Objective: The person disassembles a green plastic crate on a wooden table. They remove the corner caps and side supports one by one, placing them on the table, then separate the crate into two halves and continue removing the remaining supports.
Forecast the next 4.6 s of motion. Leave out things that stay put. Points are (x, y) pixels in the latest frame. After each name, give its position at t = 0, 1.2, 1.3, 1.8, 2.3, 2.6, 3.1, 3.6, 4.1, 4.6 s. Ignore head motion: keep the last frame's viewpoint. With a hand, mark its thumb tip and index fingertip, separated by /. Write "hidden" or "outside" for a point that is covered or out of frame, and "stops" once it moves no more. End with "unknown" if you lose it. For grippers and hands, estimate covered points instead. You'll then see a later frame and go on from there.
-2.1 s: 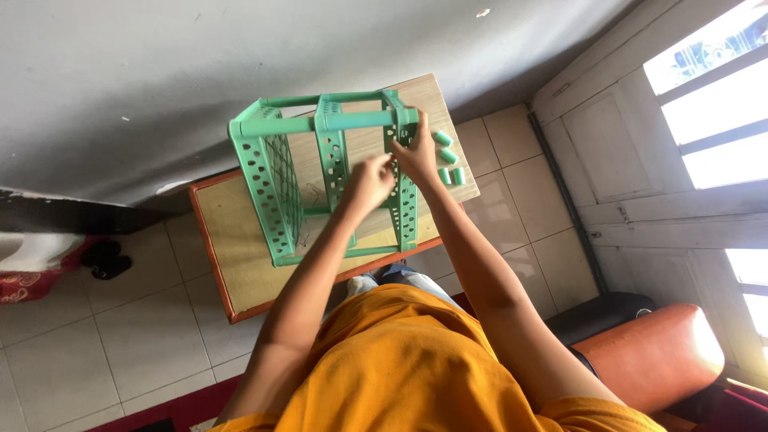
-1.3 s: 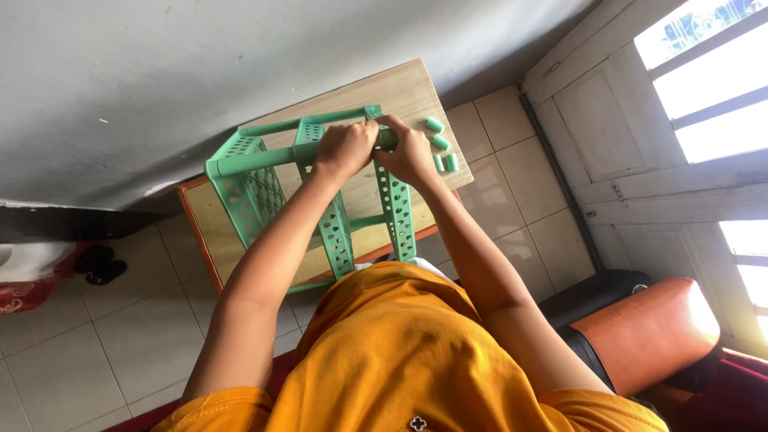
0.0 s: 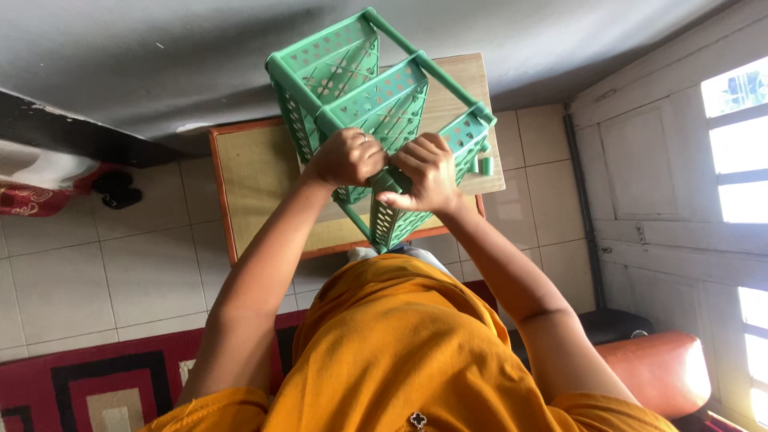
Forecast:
green plastic tiered rack: (354, 96) (319, 94) (320, 103) (322, 104) (327, 96) (322, 89) (316, 72) (321, 80) (328, 84) (324, 93)
green perforated tray: (432, 168) (402, 158) (403, 163) (404, 168) (404, 176) (405, 168) (399, 167) (399, 171) stops
green plastic support tube: (450, 84) (408, 87) (408, 93) (408, 93) hidden hidden hidden hidden (417, 98) (420, 103)
left hand: (381, 159)/(370, 159) (358, 160)/(349, 171) (356, 159)/(347, 170) (354, 157)/(344, 167) (446, 91)/(434, 93) (444, 98)/(420, 113) (431, 83)/(412, 95) (448, 82)/(427, 90) (352, 157)/(344, 167) (350, 155)/(342, 166)
right hand: (376, 194)/(396, 160) (350, 192)/(352, 185) (350, 191)/(350, 185) (353, 195)/(352, 189) (463, 103)/(429, 116) (461, 116)/(432, 117) (454, 138)/(436, 137) (476, 118)/(447, 111) (341, 220)/(348, 182) (351, 208)/(351, 188)

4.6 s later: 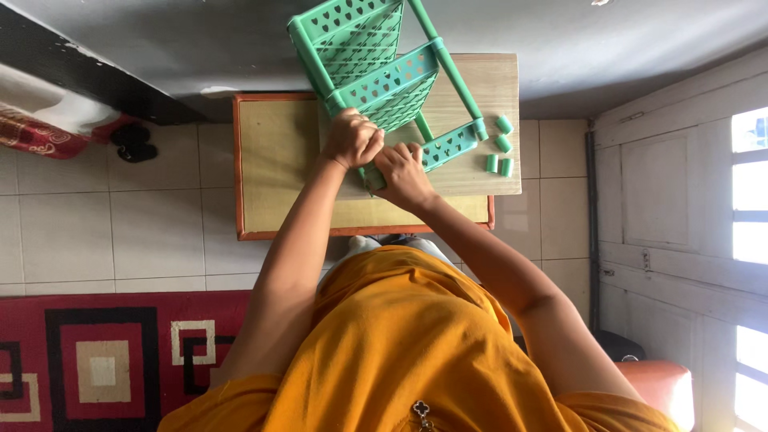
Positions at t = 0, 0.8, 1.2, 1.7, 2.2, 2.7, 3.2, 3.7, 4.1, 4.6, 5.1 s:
green plastic tiered rack: (366, 62) (366, 64) (368, 62) (377, 61) (377, 67) (415, 62) (422, 62) (409, 67) (398, 66) (387, 69) (413, 46)
green perforated tray: (432, 154) (425, 155) (415, 183) (410, 161) (404, 179) (426, 166) (406, 153) (393, 155) (378, 158) (381, 177) (400, 162)
green plastic support tube: hidden hidden hidden hidden hidden (512, 117) (494, 111) (476, 113) (463, 122) (453, 128) (439, 115)
green plastic support tube: (460, 86) (454, 86) (442, 86) (450, 85) (442, 109) (351, 104) (335, 93) (323, 95) (314, 104) (303, 117) (326, 104)
left hand: (382, 130)/(371, 140) (357, 106)/(354, 117) (354, 84)/(347, 90) (345, 96)/(349, 113) (334, 123)/(338, 143) (321, 131)/(347, 147) (302, 96)/(315, 101) (479, 103)/(463, 117) (478, 88)/(468, 110) (470, 85)/(462, 104) (464, 57)/(443, 84)
right hand: (373, 184)/(376, 163) (369, 190)/(369, 157) (362, 189)/(363, 172) (422, 183)/(436, 158) (484, 158)/(469, 164) (536, 142)/(508, 135) (510, 138)/(488, 131) (484, 138)/(466, 135) (483, 136)/(469, 127) (477, 159)/(458, 152) (488, 145)/(469, 140)

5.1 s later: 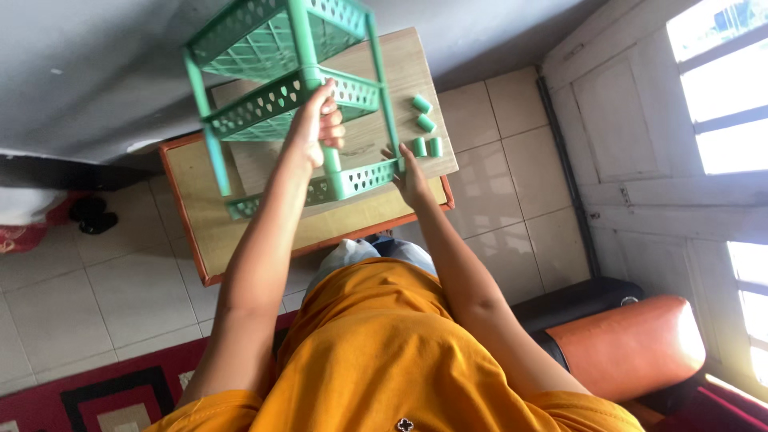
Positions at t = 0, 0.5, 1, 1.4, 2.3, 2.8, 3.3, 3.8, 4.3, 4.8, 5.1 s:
green perforated tray: (324, 190) (330, 184) (328, 184) (323, 182) (353, 189) (359, 202) (373, 201) (297, 238) (173, 249) (164, 241) (190, 243)
green plastic support tube: (391, 126) (360, 112) (352, 114) (371, 123) (343, 99) stops
green plastic support tube: (328, 144) (258, 166) (241, 159) (246, 152) (229, 153) stops
green plastic support tube: (217, 162) hidden hidden hidden hidden (282, 171) stops
left hand: (329, 81)/(319, 114) (241, 109)/(244, 141) (301, 106)/(283, 111) (367, 61)/(371, 88) (332, 129)/(326, 131) (313, 204)/(316, 205) (328, 216)/(325, 198) (256, 269)/(244, 241) (144, 290)/(130, 273) (133, 272)/(121, 258) (158, 262)/(149, 254)
right hand: (406, 148)/(388, 147) (382, 139)/(376, 144) (396, 133)/(371, 139) (402, 131)/(377, 124) (410, 166)/(405, 163) (414, 185)/(414, 172) (434, 219)/(433, 198) (358, 261)/(359, 253) (248, 268)/(249, 255) (211, 237)/(218, 231) (229, 239)/(233, 238)

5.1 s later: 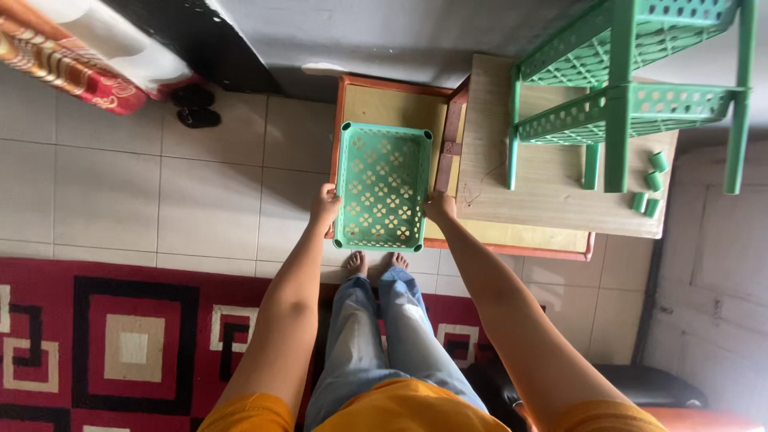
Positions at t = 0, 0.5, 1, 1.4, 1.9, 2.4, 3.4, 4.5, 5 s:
green plastic tiered rack: (624, 78) (624, 78) (624, 78) (624, 78) (624, 78) (624, 78) (624, 78) (641, 62) (649, 57)
green plastic support tube: (736, 146) (736, 146) (736, 146) (736, 146) (736, 146) (736, 146) (736, 146) (680, 210) (666, 164)
green plastic support tube: (617, 144) (617, 144) (617, 144) (617, 144) (617, 144) (617, 144) hidden (536, 115) (537, 136)
green plastic support tube: (590, 167) (590, 167) (590, 167) (590, 167) (590, 167) (590, 167) (590, 167) (608, 169) (616, 165)
left hand: (343, 192)/(336, 179) (344, 193)/(342, 182) (347, 195)/(341, 185) (346, 190)/(338, 180) (341, 164)/(347, 153) (409, 118)/(439, 97) outside/(753, 31) (760, 69)/(715, 79) outside/(731, 76)
right hand: (419, 201)/(422, 201) (413, 197)/(420, 197) (410, 196)/(416, 196) (412, 202)/(422, 192) (422, 195)/(437, 182) (557, 177)/(564, 158) (757, 131)/(760, 126) (682, 202)/(675, 203) (665, 163)/(670, 162)

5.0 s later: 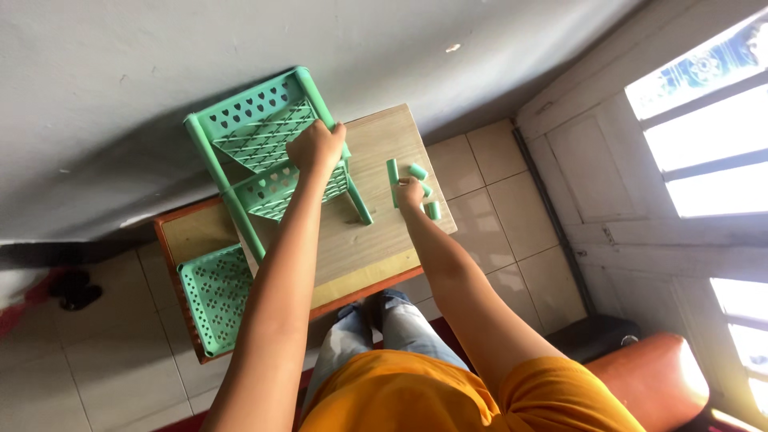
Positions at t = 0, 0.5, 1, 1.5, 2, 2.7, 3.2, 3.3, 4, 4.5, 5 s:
green plastic tiered rack: (266, 150) (270, 153) (282, 154) (286, 158) (290, 158) (285, 157) (273, 154) (276, 153) (261, 168) (273, 184) (281, 195)
green plastic support tube: (248, 230) (243, 232) (289, 248) (292, 237) (295, 240) (374, 238) (405, 192) (404, 186) (398, 169) (395, 178) (395, 178)
green plastic support tube: (359, 202) (356, 205) (364, 206) (363, 204) (364, 209) (358, 206) (363, 204) (367, 203) (364, 191) (375, 178) (364, 195)
green plastic support tube: hidden hidden hidden (325, 249) (326, 250) (313, 243) (312, 251) (314, 252) (315, 248) (353, 225) (370, 214)
left hand: (339, 124)/(326, 136) (341, 124)/(321, 139) (282, 188)/(277, 185) (292, 187)/(276, 204) (293, 186)/(279, 203) (292, 182)/(273, 197) (352, 153)/(329, 140) (358, 160)/(333, 143) (334, 179)/(308, 168) (230, 228)/(231, 220) (232, 220)/(208, 218)
right hand: (393, 182)/(400, 178) (386, 172)/(391, 168) (303, 226)/(299, 228) (271, 242)/(285, 247) (270, 245)/(288, 250) (373, 229)/(366, 232) (403, 189)/(409, 181) (403, 183)/(408, 173) (378, 177)/(385, 164) (364, 190)/(374, 194) (350, 202)/(367, 204)

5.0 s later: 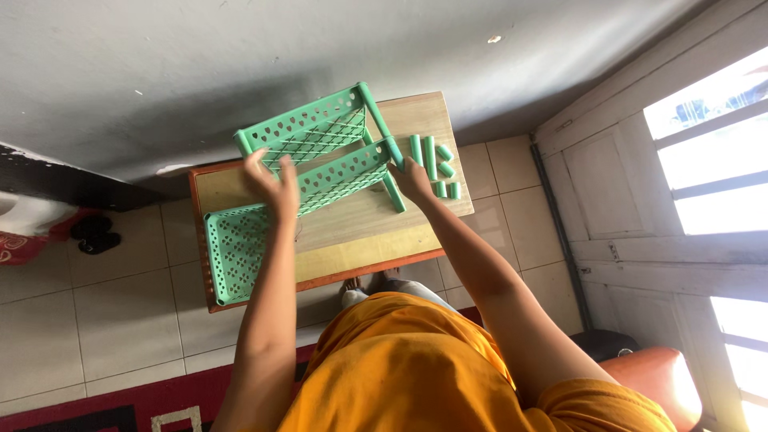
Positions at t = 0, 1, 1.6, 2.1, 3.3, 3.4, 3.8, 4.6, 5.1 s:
green plastic tiered rack: (322, 154) (314, 152) (307, 155) (303, 156) (312, 143) (312, 142) (322, 130) (332, 128) (328, 128)
green plastic support tube: (400, 162) (402, 168) (395, 166) (422, 209) (436, 143) (437, 142) (432, 153) stops
green plastic support tube: (394, 192) (395, 191) (393, 197) (389, 188) (401, 175) (403, 174) (405, 152) (405, 144) (404, 161)
left hand: (287, 158)/(266, 152) (369, 98)/(387, 117) (384, 130)/(372, 140) (373, 120)/(363, 129) (384, 123)/(373, 135) (383, 121)/(373, 133) (351, 109)/(348, 124) (292, 136)/(273, 131) (397, 116)/(384, 127)
right hand: (388, 164)/(402, 170) (429, 141)/(401, 142) (384, 166)/(399, 169) (410, 204)/(419, 208) (431, 150)/(433, 144) (429, 150)/(430, 147) (399, 166)/(401, 174) (395, 152)/(407, 163) (389, 150)/(400, 165)

